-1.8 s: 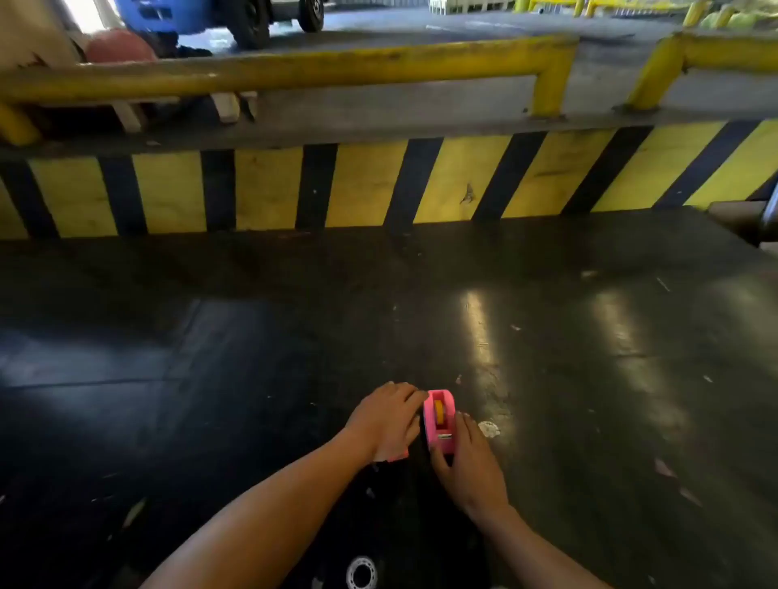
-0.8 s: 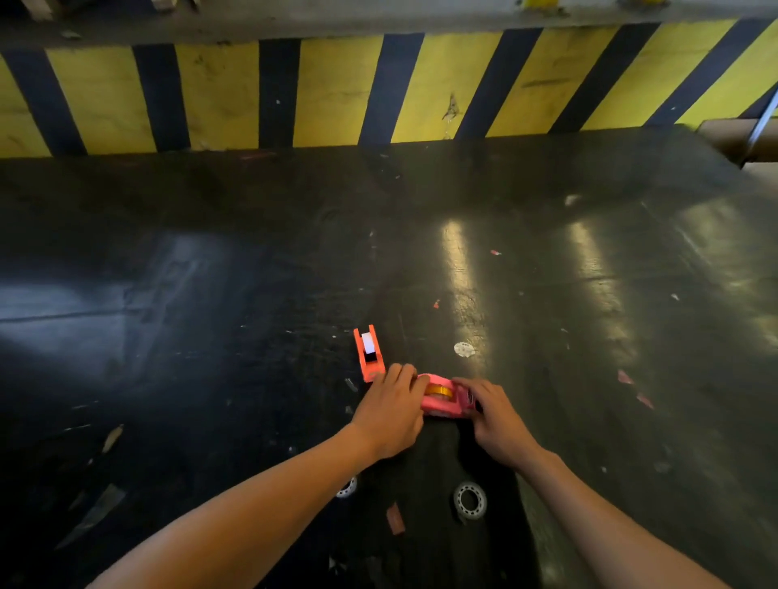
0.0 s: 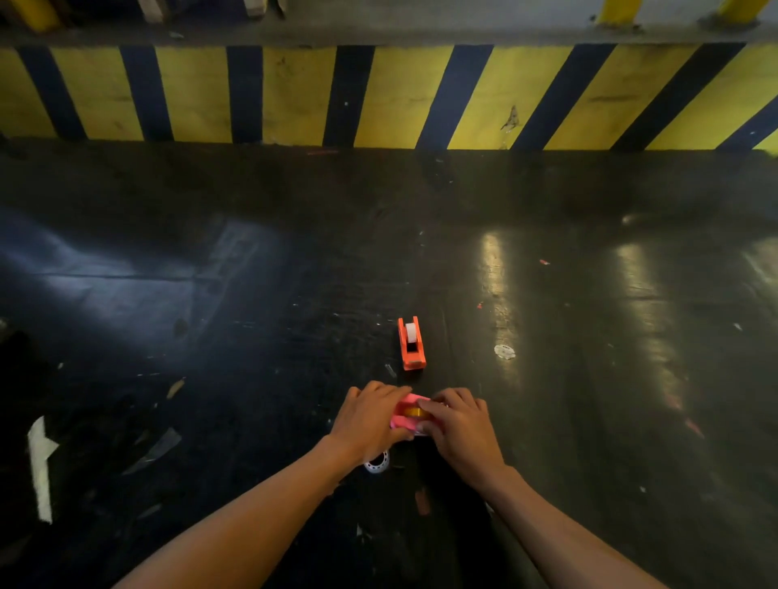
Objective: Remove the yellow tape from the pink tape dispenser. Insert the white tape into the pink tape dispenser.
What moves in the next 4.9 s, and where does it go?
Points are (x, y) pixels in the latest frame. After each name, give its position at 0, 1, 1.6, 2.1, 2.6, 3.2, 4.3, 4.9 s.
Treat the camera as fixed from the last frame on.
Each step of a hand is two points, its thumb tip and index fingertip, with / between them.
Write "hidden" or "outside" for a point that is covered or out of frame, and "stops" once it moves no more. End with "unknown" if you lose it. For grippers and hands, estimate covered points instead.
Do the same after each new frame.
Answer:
pink tape dispenser: (411, 414) (415, 438) stops
yellow tape roll: (412, 412) (432, 396) (471, 393) (510, 445) (504, 442) stops
white tape roll: (497, 498) (497, 498) (497, 498) (497, 498) (466, 463) (423, 414) (408, 424) (411, 417)
clear plastic tape spool: hidden (422, 408) (420, 396) (404, 412) (406, 413) hidden (408, 422) (412, 415)
left hand: (414, 431)/(411, 383) (427, 428)/(431, 395) (425, 403)/(420, 386) (408, 414)/(403, 399) (409, 411)/(403, 399) (411, 415)/(413, 393) (402, 421)/(400, 406) (395, 411)/(393, 396)
right hand: (422, 417)/(413, 395) (428, 405)/(430, 404) (465, 397)/(466, 402) (494, 444)/(508, 436) (472, 481)/(473, 464) (429, 415)/(419, 388) (419, 414)/(413, 407) (415, 417)/(416, 405)

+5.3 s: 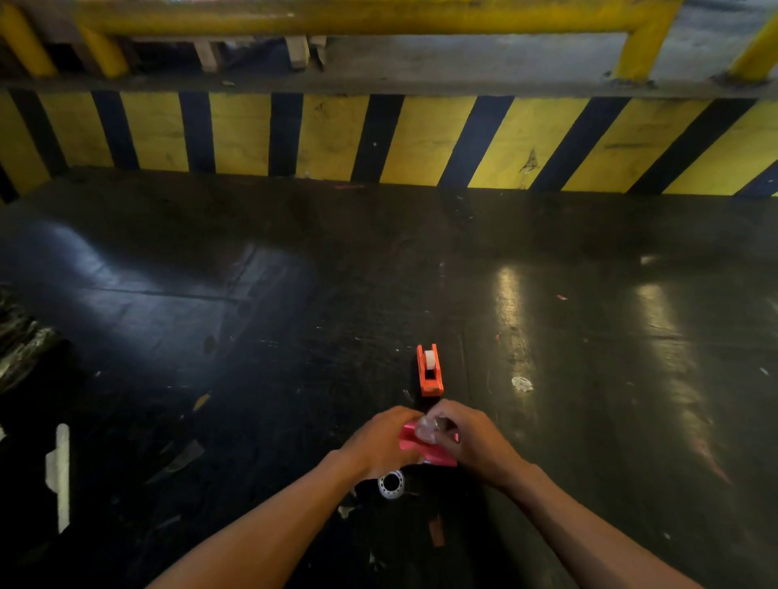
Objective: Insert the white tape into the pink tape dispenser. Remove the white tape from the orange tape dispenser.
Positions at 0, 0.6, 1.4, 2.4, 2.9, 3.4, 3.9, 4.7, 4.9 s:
pink tape dispenser: (427, 446) (421, 442) (429, 446) (428, 444) (427, 443) (433, 432) (495, 369) (497, 378) (497, 378)
orange tape dispenser body: (429, 370) (429, 370) (429, 370) (429, 370) (429, 370) (429, 370) (429, 370) (426, 372) (428, 387)
white tape roll: (427, 429) (416, 433) (422, 435) (423, 436) (422, 436) (436, 425) (501, 370) stops
left hand: (426, 454)/(428, 423) (422, 451)/(422, 412) (421, 441)/(425, 425) (420, 440)/(423, 427) (413, 432)/(411, 405) (362, 444)/(351, 409) (360, 444)/(350, 411) (420, 372)/(420, 361) (421, 378)/(421, 376)
right hand: (422, 432)/(423, 431) (423, 445)/(418, 441) (439, 439)/(433, 440) (459, 459)/(453, 441) (464, 450)/(466, 423) (438, 454)/(444, 401) (481, 388)/(512, 363) (431, 369)/(425, 364) (440, 384)/(432, 384)

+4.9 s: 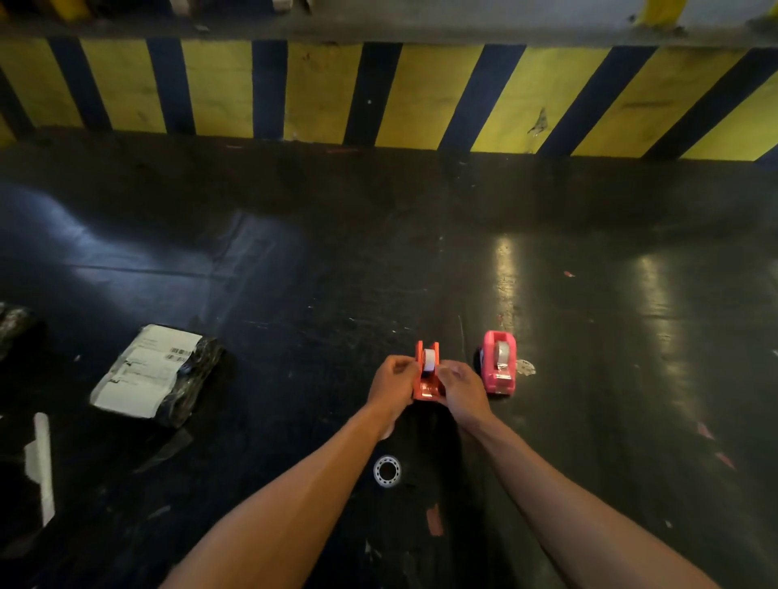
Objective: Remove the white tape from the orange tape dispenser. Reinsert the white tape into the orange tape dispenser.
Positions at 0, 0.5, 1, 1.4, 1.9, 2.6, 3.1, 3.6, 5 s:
orange tape dispenser body: (427, 373) (426, 409) (442, 423) (435, 429) (416, 437) (432, 438) (437, 439) (438, 443) (416, 455)
orange dispenser side cover: (418, 368) (414, 406) (354, 410) (349, 408) (339, 425) stops
white tape roll: (429, 359) (427, 393) (438, 406) (429, 411) (408, 423) (343, 481) (347, 484) hidden hidden
white tape roll: (387, 471) (387, 471) (387, 471) (387, 471) (387, 471) (387, 471) (387, 471) (387, 462) (411, 433)
left hand: (419, 364)/(419, 362) (417, 401)/(414, 393) (360, 424)/(349, 403) (365, 410)/(347, 390) (406, 419)/(401, 405) (351, 487)/(358, 462) (369, 486)/(371, 444) (398, 473)/(393, 448) (416, 441)/(419, 418)
right hand: (439, 370)/(430, 370) (434, 401)/(434, 389) (445, 412)/(443, 396) (437, 419)/(434, 400) (419, 431)/(413, 406) (431, 429)/(430, 412) (438, 432)/(437, 416) (439, 436)/(438, 419) (417, 446)/(418, 405)

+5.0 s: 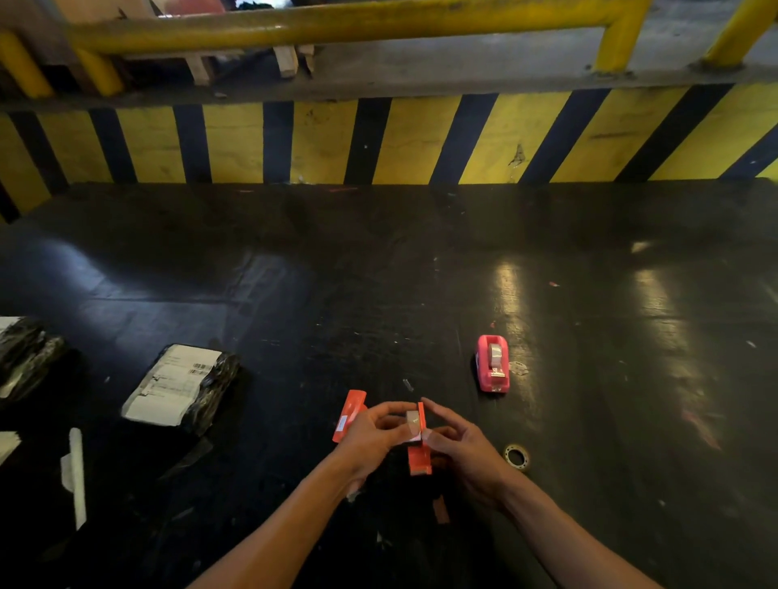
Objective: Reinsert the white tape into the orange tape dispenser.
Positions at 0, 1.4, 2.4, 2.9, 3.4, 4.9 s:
orange tape dispenser body: (419, 443) (420, 434) (415, 433) (413, 438) (414, 442) (423, 462)
orange dispenser side cover: (349, 415) (397, 426) (400, 431) (400, 437) (408, 451) (418, 470)
white tape roll: (413, 425) (418, 416) (414, 413) (409, 418) (406, 431) (414, 454)
left hand: (418, 428)/(420, 409) (406, 410)/(400, 395) (398, 417)/(400, 403) (400, 422)/(401, 409) (405, 442)/(386, 415) (417, 468)/(416, 435)
right hand: (419, 434)/(419, 399) (423, 427)/(423, 398) (419, 425)/(415, 396) (414, 423)/(410, 399) (428, 464)/(421, 434) (442, 450)/(448, 458)

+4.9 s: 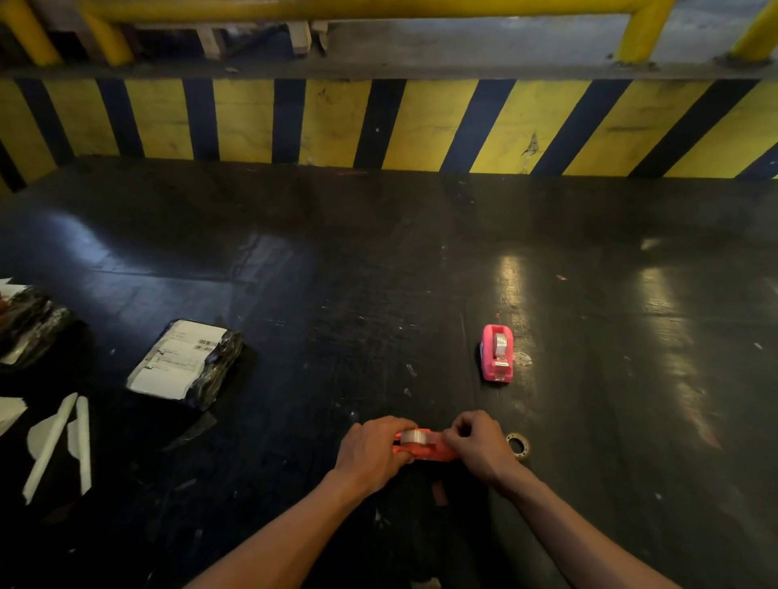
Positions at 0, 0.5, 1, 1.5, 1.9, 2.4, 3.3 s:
orange tape dispenser body: (424, 446) (426, 445) (427, 445) (416, 431) (444, 351) stops
orange dispenser side cover: (419, 453) (422, 453) (422, 453) (410, 439) (438, 351) stops
yellow tape roll: (517, 446) (517, 446) (517, 446) (517, 446) hidden hidden (403, 397)
white tape roll: (355, 456) (355, 456) (355, 456) (355, 456) (355, 456) (355, 456) (356, 388)
white tape roll: (416, 437) (415, 438) (415, 437) (415, 424) (449, 344) (446, 337) (446, 337)
left hand: (418, 451)/(418, 420) (418, 451)/(418, 419) (416, 451)/(416, 415) (334, 434)/(325, 399) (329, 438)/(324, 406) (328, 437)/(326, 407) (359, 394)/(362, 368)
right hand: (443, 434)/(450, 442) (455, 441)/(460, 450) (475, 446)/(469, 436) (434, 448)/(425, 405) (435, 372)/(461, 337) (425, 355)/(471, 335) (405, 412)/(395, 390)

